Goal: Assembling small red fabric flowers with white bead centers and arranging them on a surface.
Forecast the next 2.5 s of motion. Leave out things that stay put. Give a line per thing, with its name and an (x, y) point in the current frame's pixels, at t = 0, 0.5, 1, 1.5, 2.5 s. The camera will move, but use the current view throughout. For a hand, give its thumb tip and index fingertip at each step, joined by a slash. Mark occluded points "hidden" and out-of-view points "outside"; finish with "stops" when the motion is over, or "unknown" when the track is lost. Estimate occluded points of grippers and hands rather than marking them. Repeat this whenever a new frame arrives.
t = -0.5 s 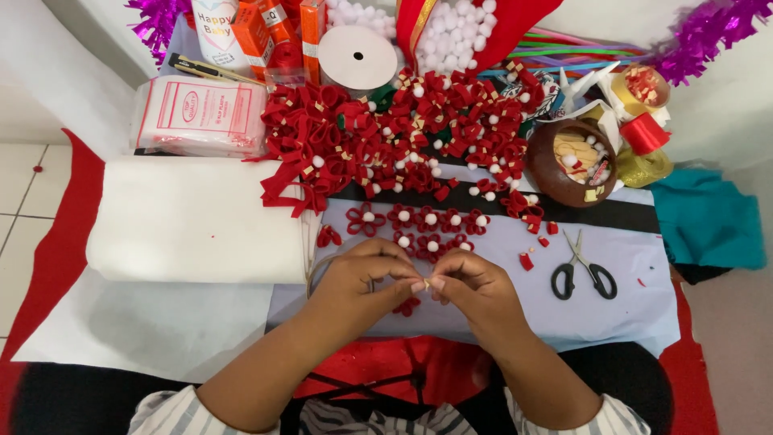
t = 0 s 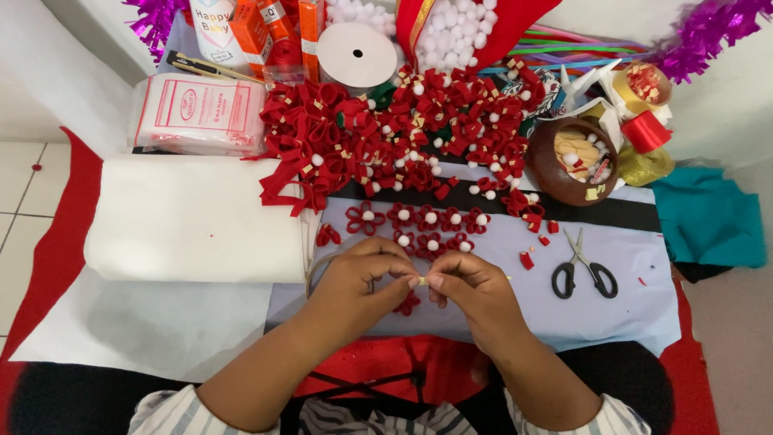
right hand: (431, 278)/(428, 280) (437, 273)/(429, 273) (444, 267)/(433, 264) (432, 278)/(427, 275) (431, 291)/(430, 284)

